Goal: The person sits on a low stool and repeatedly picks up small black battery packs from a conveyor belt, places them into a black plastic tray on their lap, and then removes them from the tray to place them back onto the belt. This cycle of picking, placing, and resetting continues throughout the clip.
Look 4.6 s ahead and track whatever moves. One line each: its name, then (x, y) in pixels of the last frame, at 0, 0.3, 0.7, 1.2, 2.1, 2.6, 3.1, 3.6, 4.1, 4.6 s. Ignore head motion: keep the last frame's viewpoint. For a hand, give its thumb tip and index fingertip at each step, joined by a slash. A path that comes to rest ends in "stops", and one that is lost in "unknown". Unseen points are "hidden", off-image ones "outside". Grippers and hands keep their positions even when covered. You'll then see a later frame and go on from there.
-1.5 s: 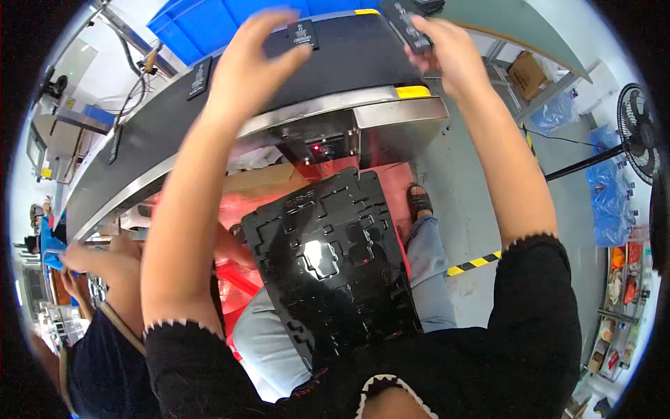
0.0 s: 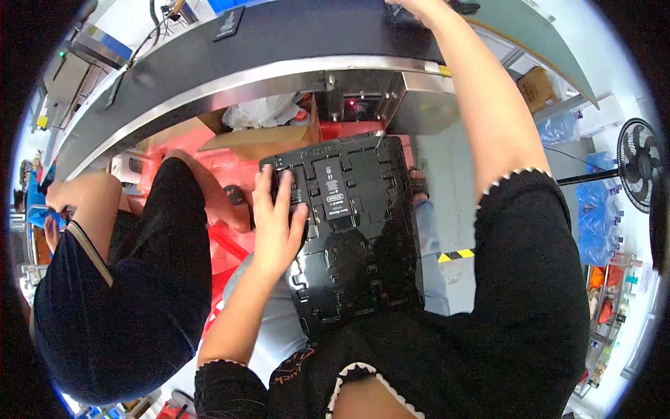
black battery pack: (292, 192) (307, 194) stops
black battery pack: (398, 9) (394, 158) (377, 175) (378, 181) stops
black battery pack: (228, 23) (228, 23) (228, 23) (228, 23) (449, 29) (390, 217) (363, 252) (352, 262) (345, 254) (364, 275)
black battery pack: (113, 91) (113, 91) (113, 91) (113, 91) (113, 91) (316, 3) (315, 126) (322, 286) hidden hidden
black plastic tray: (345, 230) (359, 238) (353, 237) (351, 238) (348, 231) stops
left hand: (300, 208)/(287, 172) (297, 202)/(287, 167) (290, 195)/(285, 165) (290, 204)/(277, 175) (366, 165)/(371, 145) (324, 17)/outside unknown
right hand: outside/(396, 4) (387, 164)/(404, 173) (375, 173)/(396, 185) (383, 176)/(408, 177) (450, 13)/(435, 24) (403, 217)/(399, 230) (381, 264)/(375, 269) (372, 310)/(361, 278) (347, 255)/(333, 229) (362, 233)/(357, 224)

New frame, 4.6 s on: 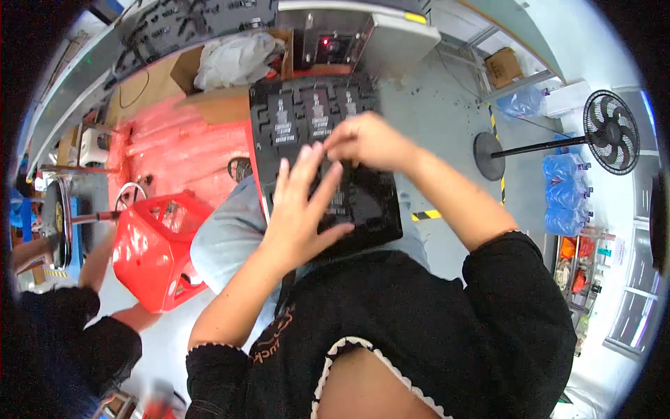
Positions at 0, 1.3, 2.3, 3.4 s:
black plastic tray: (325, 162) (325, 162) (315, 167) (343, 156)
empty black plastic tray: (191, 26) (315, 8) (234, 261) (251, 196)
left hand: (342, 223)/(336, 166) (294, 5)/(312, 27) (189, 301)/(190, 292) (186, 193)/(196, 186)
right hand: (332, 154)/(327, 147) (454, 42)/(442, 41) (341, 202)/(313, 159) (376, 164)/(376, 152)

